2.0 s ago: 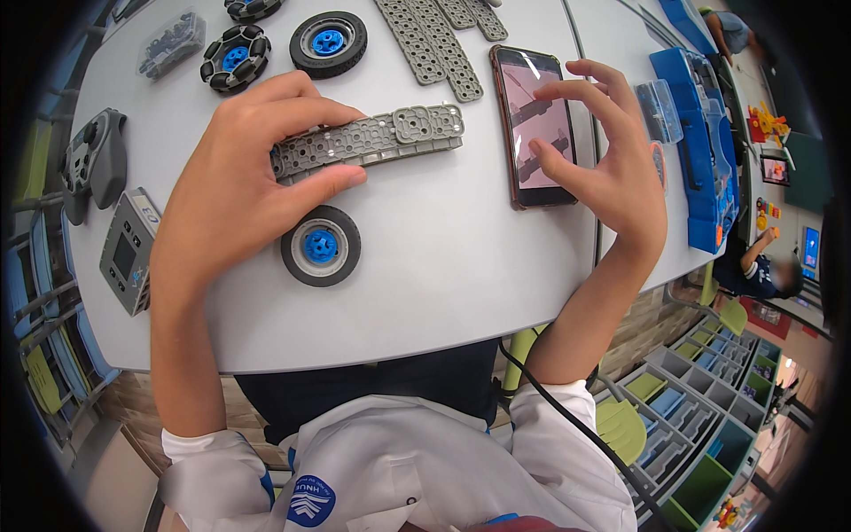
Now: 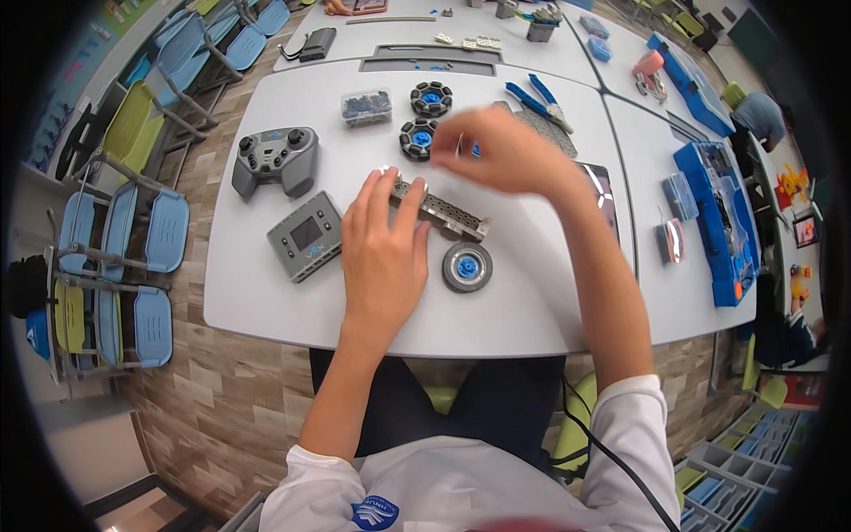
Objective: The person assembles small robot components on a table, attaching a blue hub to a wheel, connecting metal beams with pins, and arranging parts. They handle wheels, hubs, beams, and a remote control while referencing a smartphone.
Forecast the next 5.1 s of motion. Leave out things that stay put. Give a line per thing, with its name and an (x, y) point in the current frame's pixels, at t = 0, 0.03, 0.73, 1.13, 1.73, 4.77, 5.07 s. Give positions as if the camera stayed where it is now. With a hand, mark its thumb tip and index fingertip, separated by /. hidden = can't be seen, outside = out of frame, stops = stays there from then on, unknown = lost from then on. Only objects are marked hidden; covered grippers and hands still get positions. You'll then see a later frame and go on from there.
grey perforated beam assembly with white connectors: (436, 210) (439, 212) (443, 197) (323, 63) (301, 106) (392, 105) (428, 187)
left hand: (417, 224)/(430, 183) (415, 226)/(431, 187) (408, 212)/(425, 189) (326, 89)/(335, 58) (245, 113)/(305, 101) (360, 116)/(368, 102) (421, 203)/(406, 187)
right hand: (441, 152)/(444, 144) (439, 130)/(441, 122) (426, 46)/(428, 45) (439, 40)/(440, 37) (437, 45)/(432, 45) unknown

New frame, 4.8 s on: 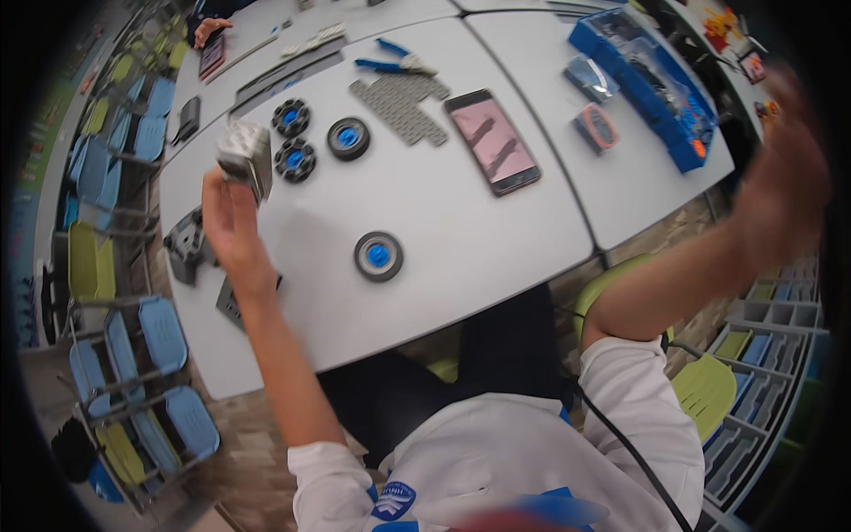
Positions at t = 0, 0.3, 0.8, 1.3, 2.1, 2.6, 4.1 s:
grey perforated beam assembly with white connectors: (245, 157) (319, 203) (313, 215) stops
clear plastic box of blue and grey pins: outside outside outside outside outside (428, 186) (412, 247)
rubber-tired wheel with grey rim and blue hub: (379, 255) (379, 255) (379, 255) (379, 255) (378, 263) (375, 263) (307, 300)
left hand: (223, 184)/(231, 163) (322, 219)/(302, 212) (339, 241)/(323, 217) (392, 318)/(375, 283) (394, 316)/(379, 282) (394, 260)/(387, 243) (413, 280)/(413, 250)

